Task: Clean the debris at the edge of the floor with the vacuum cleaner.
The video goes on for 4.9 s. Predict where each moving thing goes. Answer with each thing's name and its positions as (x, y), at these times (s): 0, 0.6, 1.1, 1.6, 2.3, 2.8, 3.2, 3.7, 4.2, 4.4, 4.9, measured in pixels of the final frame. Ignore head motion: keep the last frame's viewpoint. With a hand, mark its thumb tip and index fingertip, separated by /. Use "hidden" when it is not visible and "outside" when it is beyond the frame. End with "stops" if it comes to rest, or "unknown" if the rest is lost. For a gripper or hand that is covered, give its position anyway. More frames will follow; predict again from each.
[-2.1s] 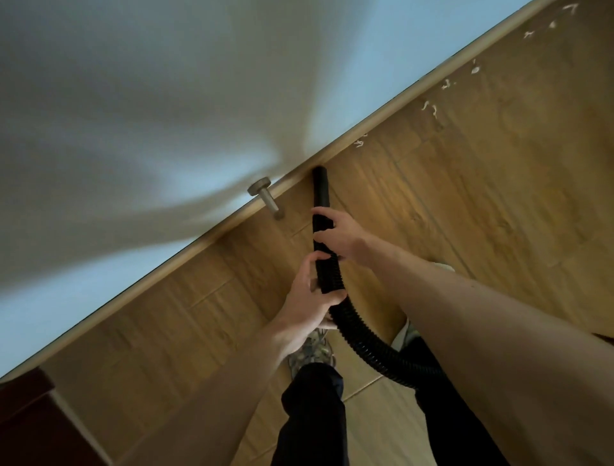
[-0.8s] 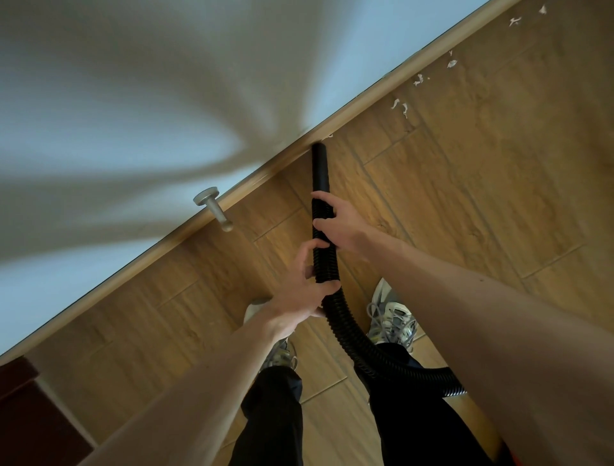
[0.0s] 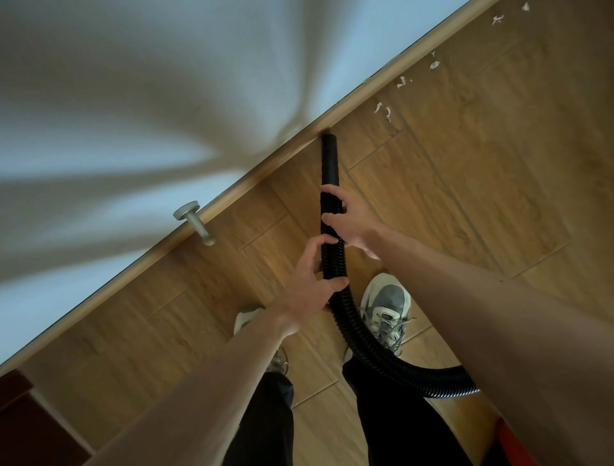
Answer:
black ribbed vacuum hose: (341, 300) (354, 293) (368, 277) (388, 271) (408, 240) (424, 225) (431, 214) (429, 206) (439, 193) (443, 189) (454, 185)
left hand: (347, 281)/(343, 243) (364, 274)/(360, 236) (379, 258)/(377, 218) (403, 251)/(402, 210) (425, 217)/(423, 176) (446, 200)/(446, 158) (454, 187)/(460, 145) (450, 180)/(456, 138) (461, 166)/(465, 123) (464, 163)/(471, 122) (477, 160)/(484, 118)
right hand: (328, 217)/(318, 186) (344, 210)/(336, 179) (362, 194)/(356, 163) (384, 187)/(378, 156) (403, 155)/(395, 124) (423, 139)/(415, 108) (432, 128)/(426, 97) (434, 119)/(430, 88) (440, 105)/(435, 75) (445, 103)/(439, 71) (460, 100)/(458, 68)

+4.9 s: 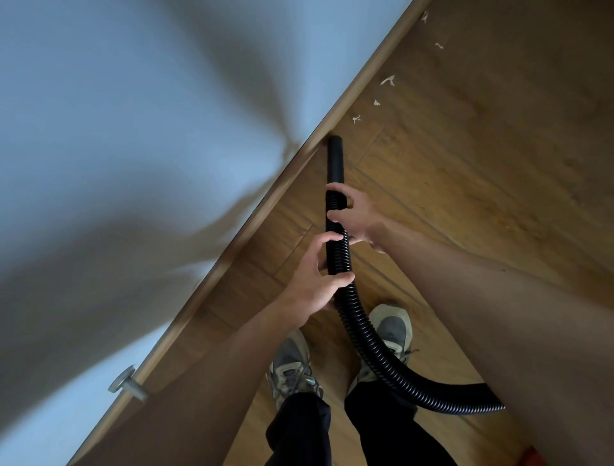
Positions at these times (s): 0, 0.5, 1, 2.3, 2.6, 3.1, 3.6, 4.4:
black ribbed vacuum hose: (346, 298) (357, 286) (366, 268) (420, 208) (432, 195) (434, 181) (434, 174) (436, 167)
left hand: (354, 276)/(347, 239) (366, 264)/(359, 226) (375, 245)/(369, 208) (434, 182)/(428, 144) (447, 167)/(441, 130) (448, 152)/(442, 117) (446, 146)/(440, 109) (448, 138)/(444, 101)
right hand: (333, 215)/(324, 186) (343, 204)/(339, 175) (351, 189)/(351, 158) (408, 127)/(406, 97) (423, 112)/(423, 84) (422, 97)/(422, 69) (422, 89)/(417, 60) (418, 78)/(414, 55)

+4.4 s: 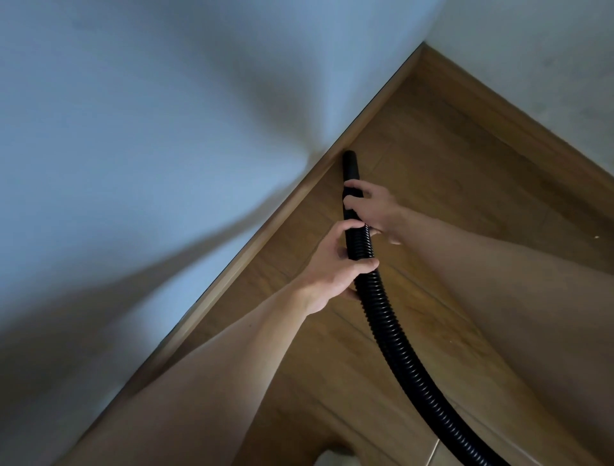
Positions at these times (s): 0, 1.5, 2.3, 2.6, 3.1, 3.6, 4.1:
black ribbed vacuum hose: (370, 290) outside outside hidden hidden hidden hidden
left hand: (377, 265)/(370, 229) outside outside unknown
right hand: (346, 203)/(341, 183) (282, 423)/(286, 360) outside outside unknown

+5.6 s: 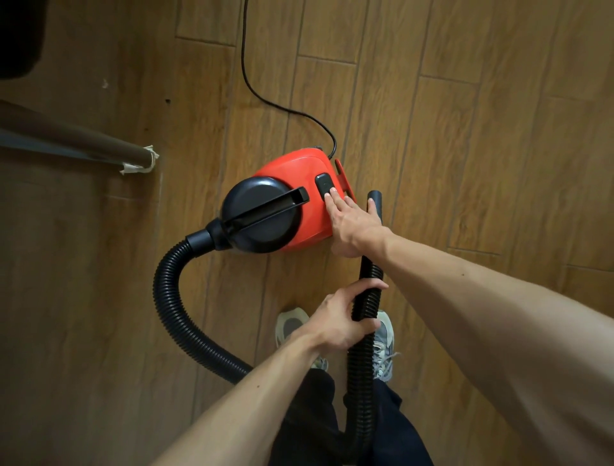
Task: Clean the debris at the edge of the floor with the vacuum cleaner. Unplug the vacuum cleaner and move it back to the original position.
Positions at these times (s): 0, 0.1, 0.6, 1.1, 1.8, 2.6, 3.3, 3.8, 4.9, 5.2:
black ribbed vacuum hose: (361, 352) (363, 355) (365, 376) (364, 427) (323, 450) (307, 410) (281, 396) (281, 396) hidden hidden
left hand: (378, 319)/(386, 282) (381, 324)/(390, 290) (394, 347)/(403, 308) (386, 393)/(393, 347) (358, 411)/(369, 372) (376, 377)/(394, 355) (371, 377)/(357, 334) (445, 432)/(356, 245) unknown
right hand: (336, 235)/(329, 191) (334, 230)/(326, 190) (373, 269)/(375, 241) (380, 320)/(372, 281) (362, 345)/(370, 316) (402, 340)/(411, 318) (411, 350)/(417, 319) outside unknown

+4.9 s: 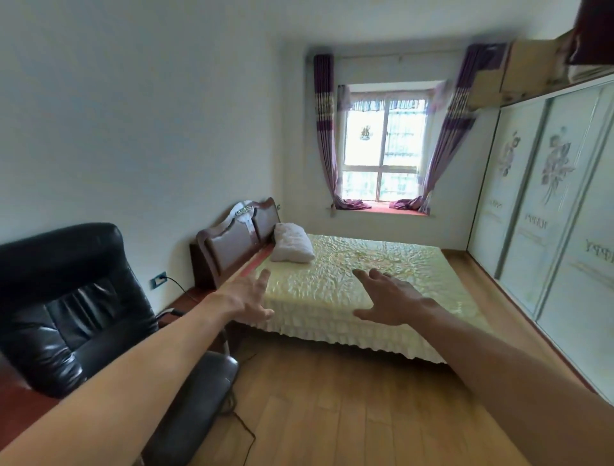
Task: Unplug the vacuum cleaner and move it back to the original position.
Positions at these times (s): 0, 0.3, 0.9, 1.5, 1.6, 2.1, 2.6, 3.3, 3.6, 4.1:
left hand: (275, 311)/(269, 265) (283, 295)/(276, 249) (307, 261)/(301, 231) (302, 227)/(295, 209) (298, 226)/(290, 209) (274, 216)/(265, 203) (253, 216)/(242, 204) (203, 217)/(192, 208) (186, 222)/(172, 214) (186, 259)/(173, 258)
right hand: (351, 309)/(353, 266) (362, 294)/(364, 255) (363, 251)/(365, 226) (341, 217)/(342, 199) (337, 215)/(336, 197) (306, 205)/(305, 192) (278, 206)/(274, 196) (223, 207)/(218, 199) (205, 211)/(197, 204) (189, 248)/(179, 246)

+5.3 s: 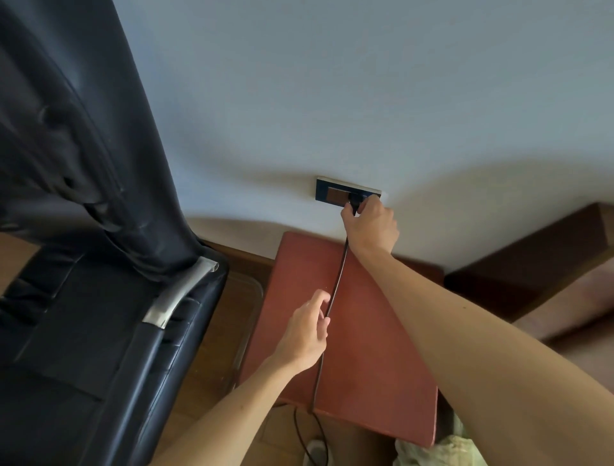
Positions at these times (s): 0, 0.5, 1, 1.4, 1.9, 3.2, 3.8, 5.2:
black power plug with cord: (356, 202) (357, 201) (358, 200) (357, 201) (339, 252) hidden hidden hidden
left hand: (326, 316)/(331, 303) (327, 319)/(330, 303) (329, 322)/(332, 305) (331, 324)/(334, 306) (308, 374)/(315, 360) unknown
right hand: (351, 204)/(363, 212) (353, 203)/(360, 214) (351, 203)/(359, 214) (351, 204)/(359, 215) (329, 253)/(338, 265) unknown

